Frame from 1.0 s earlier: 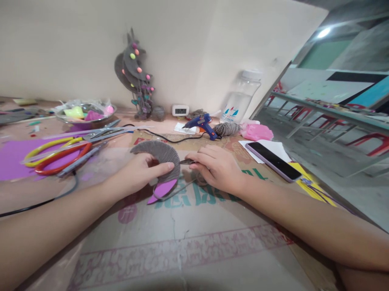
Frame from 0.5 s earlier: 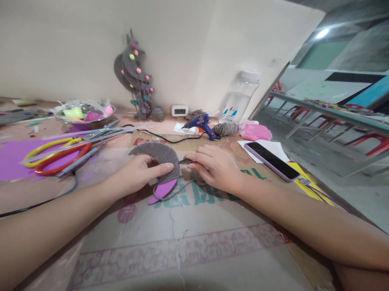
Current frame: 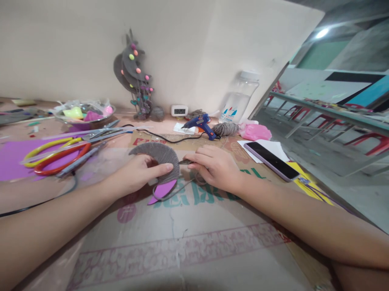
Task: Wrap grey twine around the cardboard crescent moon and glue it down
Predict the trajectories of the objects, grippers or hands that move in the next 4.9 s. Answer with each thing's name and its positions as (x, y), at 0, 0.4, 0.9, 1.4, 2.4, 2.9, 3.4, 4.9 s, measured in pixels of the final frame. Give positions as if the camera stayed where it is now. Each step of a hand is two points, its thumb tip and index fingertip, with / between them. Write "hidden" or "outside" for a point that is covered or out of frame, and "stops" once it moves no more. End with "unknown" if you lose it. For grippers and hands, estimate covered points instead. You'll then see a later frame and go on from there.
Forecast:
small thread snips: (187, 162) (187, 162) (187, 163) (186, 163) (187, 160) (201, 152) (191, 166) (195, 157)
left hand: (173, 166)/(167, 177) (174, 166)/(169, 176) (174, 166)/(172, 174) (174, 166)/(170, 176) (174, 166)/(172, 175) (173, 159)/(171, 172) (172, 158)/(166, 173) (167, 153)/(167, 165)
right hand: (191, 165)/(185, 159) (192, 164)/(187, 158) (191, 166)/(185, 159) (190, 165)/(184, 159) (191, 164)/(185, 156) (189, 159)/(189, 158) (178, 173)/(179, 178) (182, 163)/(189, 170)

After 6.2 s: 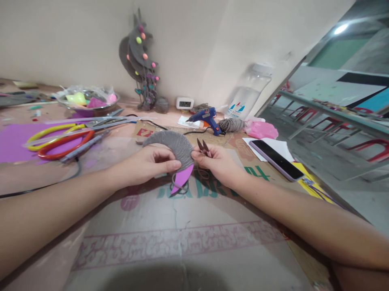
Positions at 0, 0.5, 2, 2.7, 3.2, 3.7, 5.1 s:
small thread snips: (204, 150) (199, 152) (183, 168) stops
left hand: (182, 164)/(173, 174) (178, 150)/(174, 163) (176, 151)/(171, 166) stops
right hand: (191, 154)/(195, 160) (191, 155)/(190, 157) (189, 172)/(189, 167) (190, 168)/(190, 164) (189, 171)/(188, 166) stops

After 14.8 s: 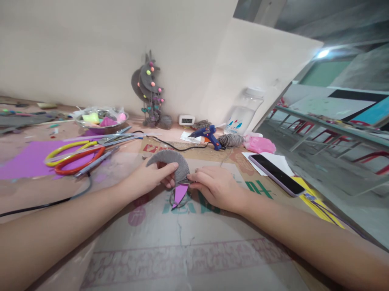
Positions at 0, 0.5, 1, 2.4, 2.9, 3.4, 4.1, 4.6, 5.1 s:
twine-wrapped cardboard crescent moon: (178, 161) (178, 162) (178, 161) (177, 162) (177, 163) (178, 161) (178, 156) (173, 152) (174, 150)
small thread snips: (185, 182) (187, 182) (186, 184) (186, 185) (185, 185) (201, 157) (201, 154) stops
left hand: (181, 164)/(176, 180) (181, 165)/(176, 181) (181, 166)/(176, 180) (181, 166)/(176, 182) (181, 166)/(176, 182) (180, 165)/(177, 179) (178, 156)/(174, 170) (170, 150)/(171, 166) (173, 153)/(172, 167)
right hand: (192, 185)/(190, 181) (191, 186)/(190, 180) (190, 186)/(189, 183) (190, 186)/(189, 182) (189, 186)/(189, 182) (202, 163)/(198, 154) (191, 169)/(187, 177) (205, 158)/(203, 156) (181, 156)/(182, 165)

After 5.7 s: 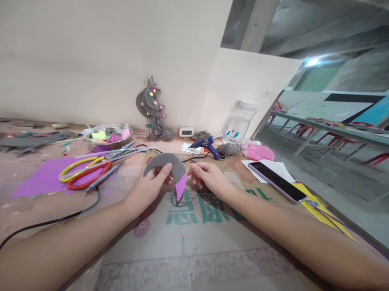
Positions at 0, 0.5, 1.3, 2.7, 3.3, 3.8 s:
small thread snips: (200, 164) (200, 164) (190, 174) (189, 177) (202, 159) (198, 164)
right hand: (190, 166)/(189, 175) (197, 164)/(196, 164) (195, 175)/(189, 168) (192, 179)/(192, 176) (203, 161)/(200, 155) (208, 158)/(208, 158)

